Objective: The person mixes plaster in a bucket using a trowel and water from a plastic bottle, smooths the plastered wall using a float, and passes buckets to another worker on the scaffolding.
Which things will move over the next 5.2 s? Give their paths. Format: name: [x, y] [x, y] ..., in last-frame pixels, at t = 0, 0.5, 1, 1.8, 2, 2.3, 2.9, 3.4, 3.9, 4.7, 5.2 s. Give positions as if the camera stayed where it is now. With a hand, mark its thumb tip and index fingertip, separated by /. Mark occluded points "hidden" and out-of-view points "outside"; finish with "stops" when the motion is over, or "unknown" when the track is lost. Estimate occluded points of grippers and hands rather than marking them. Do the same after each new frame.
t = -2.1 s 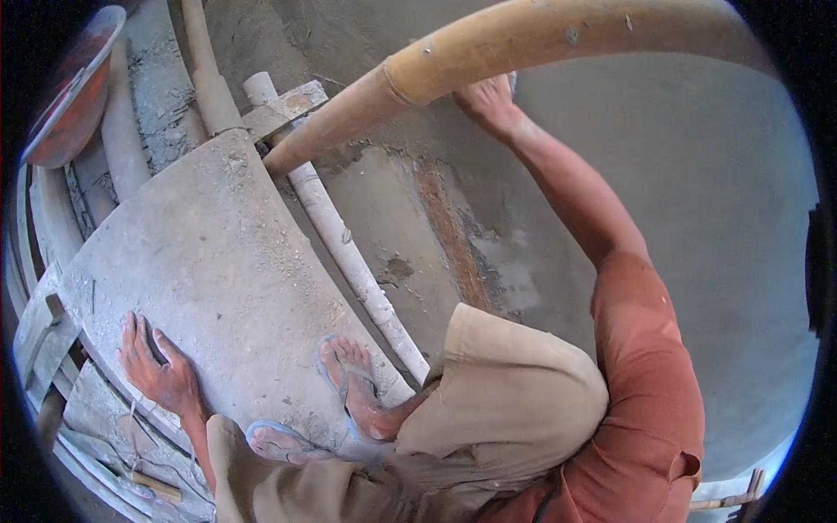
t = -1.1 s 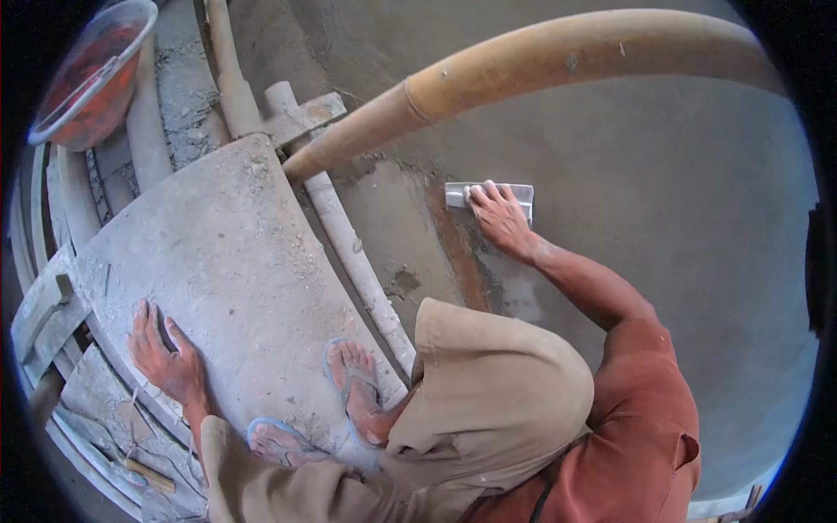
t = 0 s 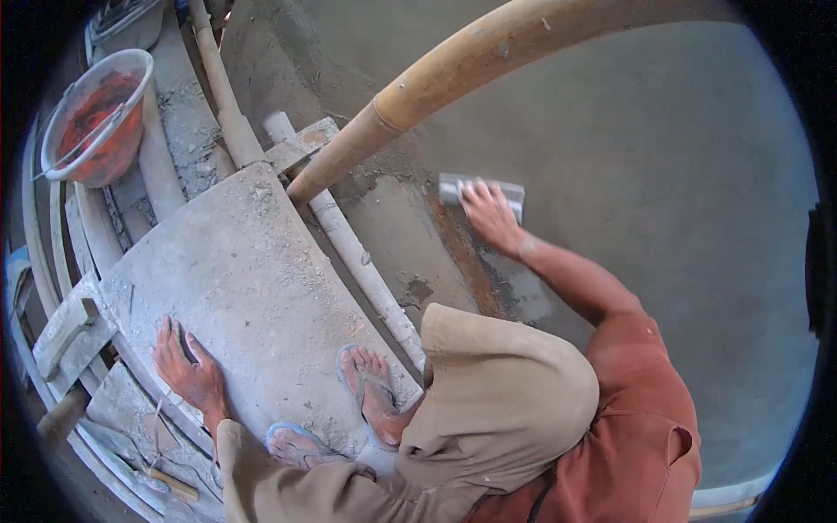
rectangular plastering float: [481, 197] [506, 144] [558, 89] [507, 104] [470, 188] [468, 110] [569, 76] [509, 217] [535, 122] [573, 94] [624, 46]
left hand: [187, 338]/[171, 322] [187, 340]/[173, 322] [187, 338]/[173, 322] [186, 338]/[174, 323] [185, 338]/[172, 323] [186, 337]/[172, 323] [187, 339]/[172, 323] [188, 343]/[172, 325] [180, 348]/[168, 332] outside [133, 373]/[142, 357]
right hand: [473, 205]/[465, 189] [496, 154]/[489, 130] [542, 98]/[535, 69] [481, 105]/[479, 89] [458, 194]/[453, 183] [437, 122]/[434, 111] [538, 80]/[533, 55] [502, 221]/[494, 200] [524, 134]/[522, 108] [563, 103]/[565, 76] [602, 35]/[608, 11]

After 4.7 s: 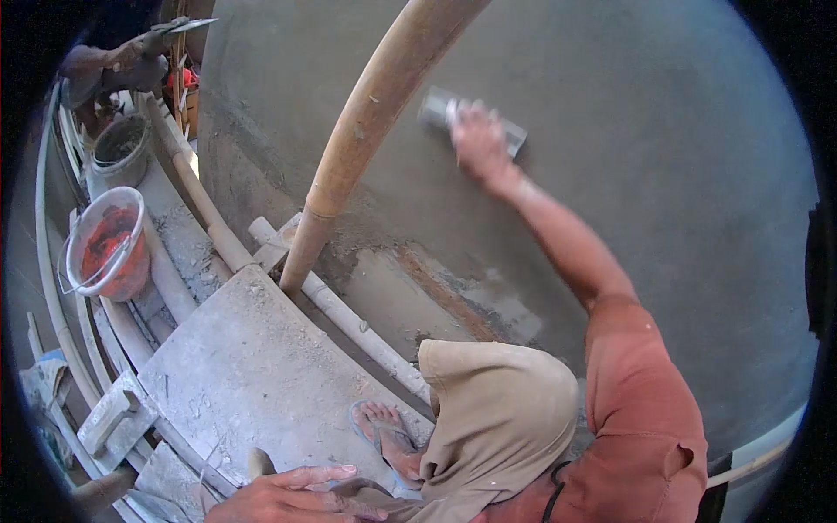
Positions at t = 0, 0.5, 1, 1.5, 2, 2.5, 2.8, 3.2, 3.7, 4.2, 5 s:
rectangular plastering float: [472, 123] [490, 56] [436, 210] [459, 130] [515, 121] [429, 255] [464, 145] [440, 271] [506, 103] [527, 112] [402, 271]
left hand: outside [171, 431]/[178, 422] [173, 465]/[175, 455] [186, 447]/[192, 437] [166, 455]/[173, 444] [182, 458]/[188, 445] [190, 444]/[194, 432] [190, 447]/[196, 437] [178, 440]/[182, 430] outside outside
right hand: [467, 135]/[459, 110] [467, 58]/[463, 33] [427, 208]/[415, 188] [453, 141]/[446, 114] [507, 140]/[505, 108] [417, 263]/[409, 249] [465, 160]/[451, 127] [431, 277]/[421, 262] [499, 113]/[500, 86] [523, 131]/[519, 100] [402, 281]/[392, 264]

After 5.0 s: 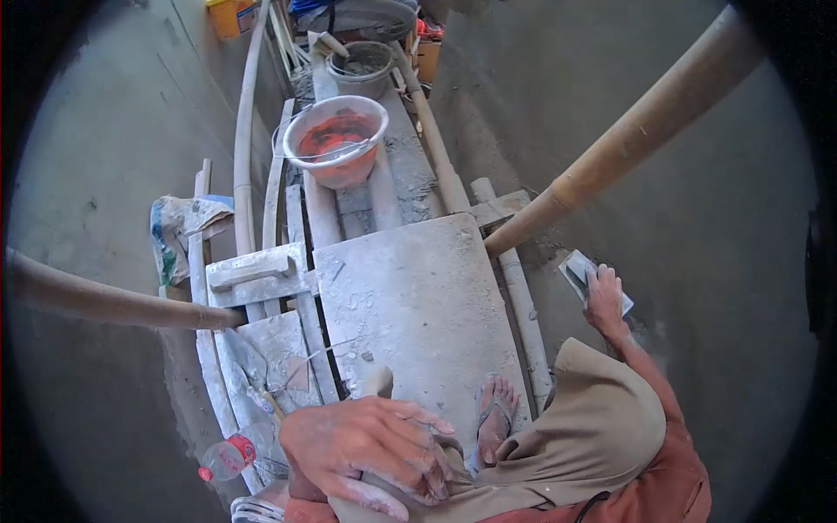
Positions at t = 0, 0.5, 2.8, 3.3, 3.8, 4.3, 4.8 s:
rectangular plastering float: [595, 284] [480, 337] hidden hidden [534, 213] [596, 497] outside
stack of plaster-coated buckets: [256, 511] [256, 511] hidden hidden outside [278, 436] [220, 371]
left hand: [401, 515]/[438, 498] [354, 449]/[402, 440] unknown
right hand: [591, 292]/[590, 273] [491, 341]/[484, 313] unknown

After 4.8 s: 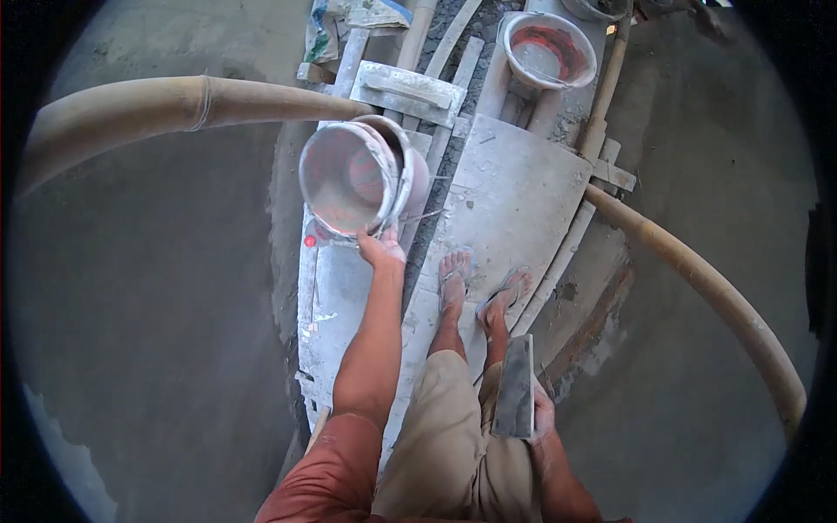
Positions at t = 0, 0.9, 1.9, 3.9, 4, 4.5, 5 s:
rectangular plastering float: [515, 387] [524, 386] [548, 392] hidden hidden hidden hidden
stack of plaster-coated buckets: [361, 177] [383, 320] [335, 264] hidden hidden hidden hidden
left hand: [361, 223]/[370, 220] [372, 369]/[376, 363] [367, 288]/[372, 288] unknown
right hand: [526, 388]/[516, 369] [535, 384]/[523, 368] [555, 388]/[547, 373] unknown

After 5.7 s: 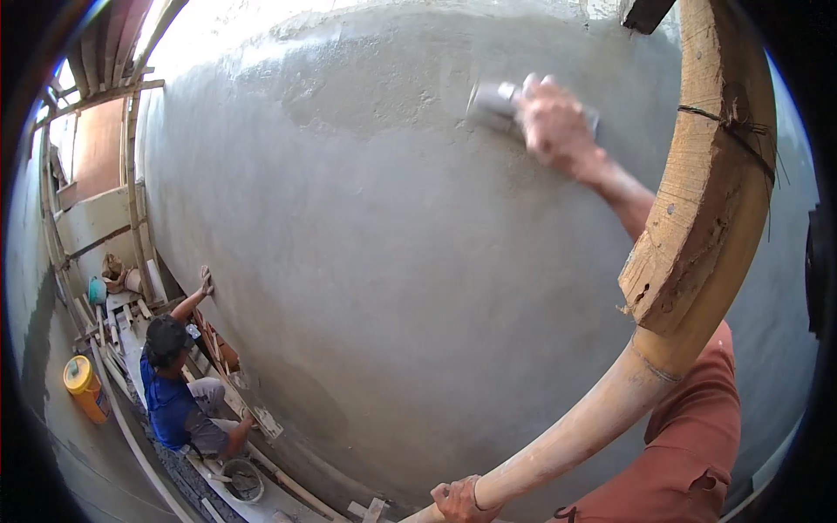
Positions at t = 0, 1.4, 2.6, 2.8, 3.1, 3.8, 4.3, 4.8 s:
rectangular plastering float: [531, 112] [534, 194] [518, 207] [584, 220] [529, 164] [463, 414] outside outside
left hand: [496, 489]/[474, 479] [500, 486]/[474, 477] [501, 488]/[475, 474] [503, 486]/[473, 471] [505, 486]/[473, 471] [495, 494]/[462, 489] outside outside
right hand: [520, 107]/[508, 88] [529, 188]/[525, 158] [505, 195]/[499, 168] [567, 207]/[568, 190] [522, 161]/[522, 140] [460, 417]/[453, 406] outside outside

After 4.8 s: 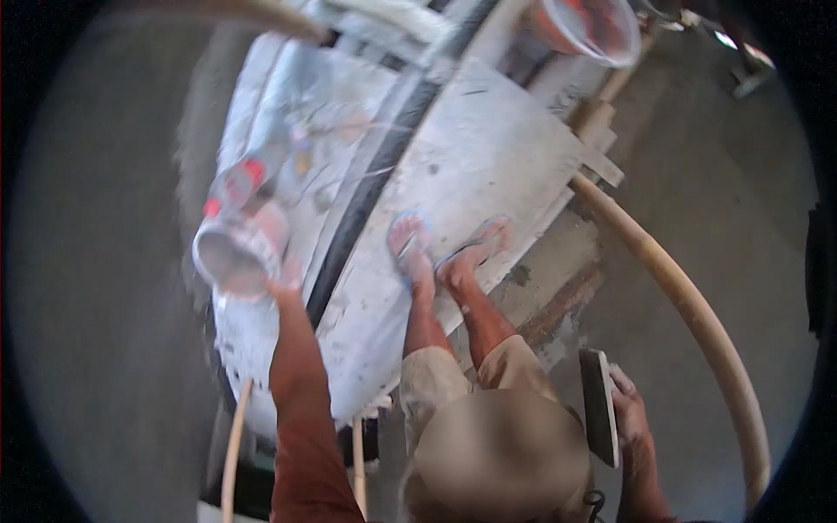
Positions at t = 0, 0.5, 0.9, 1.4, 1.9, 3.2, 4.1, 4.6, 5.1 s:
rectangular plastering float: [599, 407] [691, 409] hidden hidden [777, 339] [766, 336] [747, 327] [761, 325] [731, 287]
stack of plaster-coated buckets: [241, 251] [279, 304] [447, 255] [746, 56] hidden hidden [455, 18] hidden hidden
left hand: [259, 274]/[278, 265] [276, 343]/[274, 340] [364, 395]/[295, 351] [757, 112]/outside unknown
right hand: [606, 381]/[594, 370] [718, 377]/[703, 347] unknown

